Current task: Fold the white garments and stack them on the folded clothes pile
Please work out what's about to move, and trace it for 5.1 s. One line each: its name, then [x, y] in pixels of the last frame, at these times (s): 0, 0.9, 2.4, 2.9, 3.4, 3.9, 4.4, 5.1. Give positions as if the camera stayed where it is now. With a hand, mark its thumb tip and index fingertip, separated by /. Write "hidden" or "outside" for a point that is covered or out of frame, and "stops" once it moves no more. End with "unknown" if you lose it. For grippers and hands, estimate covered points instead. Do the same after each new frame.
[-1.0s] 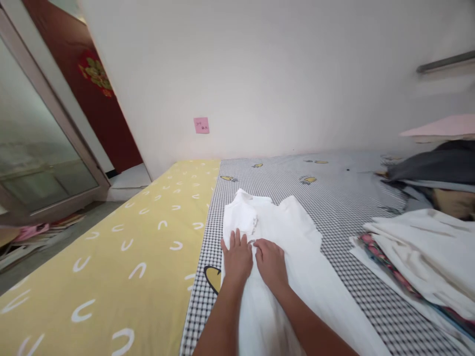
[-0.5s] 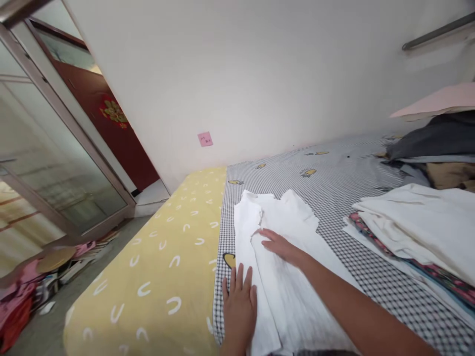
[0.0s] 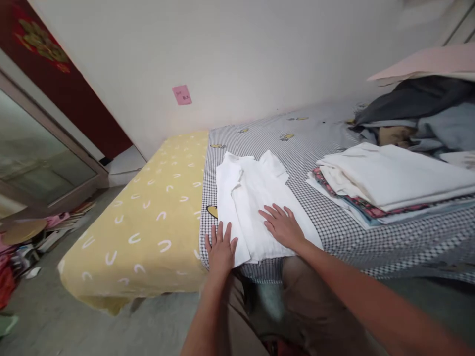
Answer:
white shirt with ties: [258, 208] [258, 208] hidden [244, 205] [254, 212] [248, 209] [245, 208] [239, 204]
left hand: [232, 239]/[229, 225] [245, 222]/[242, 210] [244, 227]/[241, 215] stops

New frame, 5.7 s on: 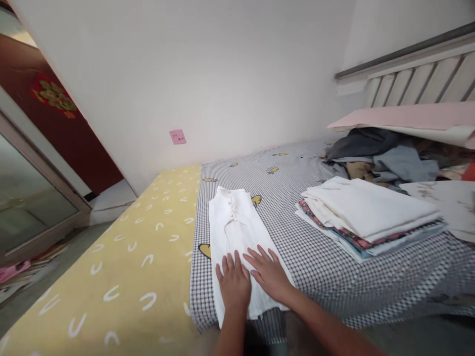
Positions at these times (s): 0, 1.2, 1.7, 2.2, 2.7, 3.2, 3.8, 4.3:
white shirt with ties: [239, 245] [239, 245] [239, 245] [243, 251] [256, 284] [266, 309] [255, 272] [254, 275]
left hand: [240, 266]/[237, 252] [198, 307]/[210, 283] [215, 295]/[231, 281] [219, 285]/[234, 277] [223, 324]/[239, 322] [229, 329]/[231, 333] [222, 257]/[219, 255] [224, 256]/[219, 253]
right hand: [255, 271]/[243, 256] [310, 282]/[288, 261] [281, 278]/[267, 265] [278, 271]/[265, 264] [299, 317]/[288, 310] [310, 329]/[320, 342] [273, 241]/[272, 239] [267, 243]/[261, 228]

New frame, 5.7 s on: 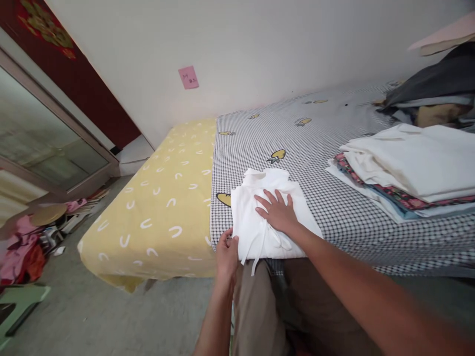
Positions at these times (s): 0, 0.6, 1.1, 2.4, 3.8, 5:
left hand: [240, 235]/[234, 231] [234, 214]/[235, 204] [253, 203]/[250, 192] [262, 191]/[257, 180] [267, 202]/[261, 194] unknown

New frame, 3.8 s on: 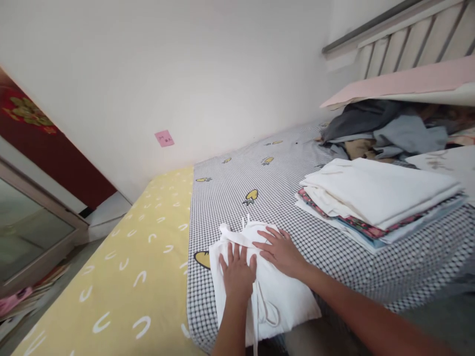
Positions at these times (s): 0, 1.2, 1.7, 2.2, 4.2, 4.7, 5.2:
right hand: [261, 250]/[253, 243] [249, 259]/[239, 247] [249, 258]/[239, 245] [250, 258]/[241, 246] [256, 212]/[258, 216] [283, 216]/[277, 209] [270, 217]/[266, 218]

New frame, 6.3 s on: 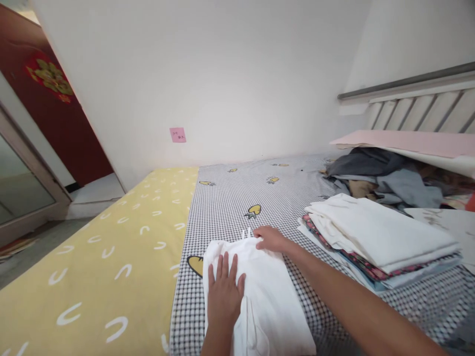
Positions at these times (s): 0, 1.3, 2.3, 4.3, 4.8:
white shirt with ties: [256, 294] [252, 293] [254, 300] hidden [271, 275]
left hand: [240, 273]/[237, 254] [230, 273]/[228, 252] [204, 296]/[206, 282] unknown
right hand: [256, 248]/[256, 242] [256, 266]/[252, 249] [273, 251]/[266, 239] unknown

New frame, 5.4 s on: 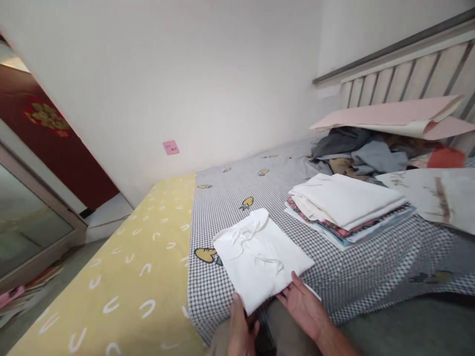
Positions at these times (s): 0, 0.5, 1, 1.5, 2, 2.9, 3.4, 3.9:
white shirt with ties: [260, 257] [259, 255] [257, 278] [254, 277] [254, 277] [252, 278] [254, 278] [260, 276]
left hand: [234, 293]/[240, 289] [243, 285]/[242, 285] [229, 317]/[228, 322] [214, 340]/[207, 332] [215, 331]/[209, 319] [215, 274]/[220, 274] [219, 263]/[219, 248] [216, 252]/[221, 245]
right hand: [289, 266]/[279, 260] [291, 261]/[291, 260] [296, 301]/[299, 299] [299, 264]/[293, 256] [262, 260]/[255, 246] [262, 260]/[254, 245] [262, 260]/[254, 245] [272, 227]/[269, 221]

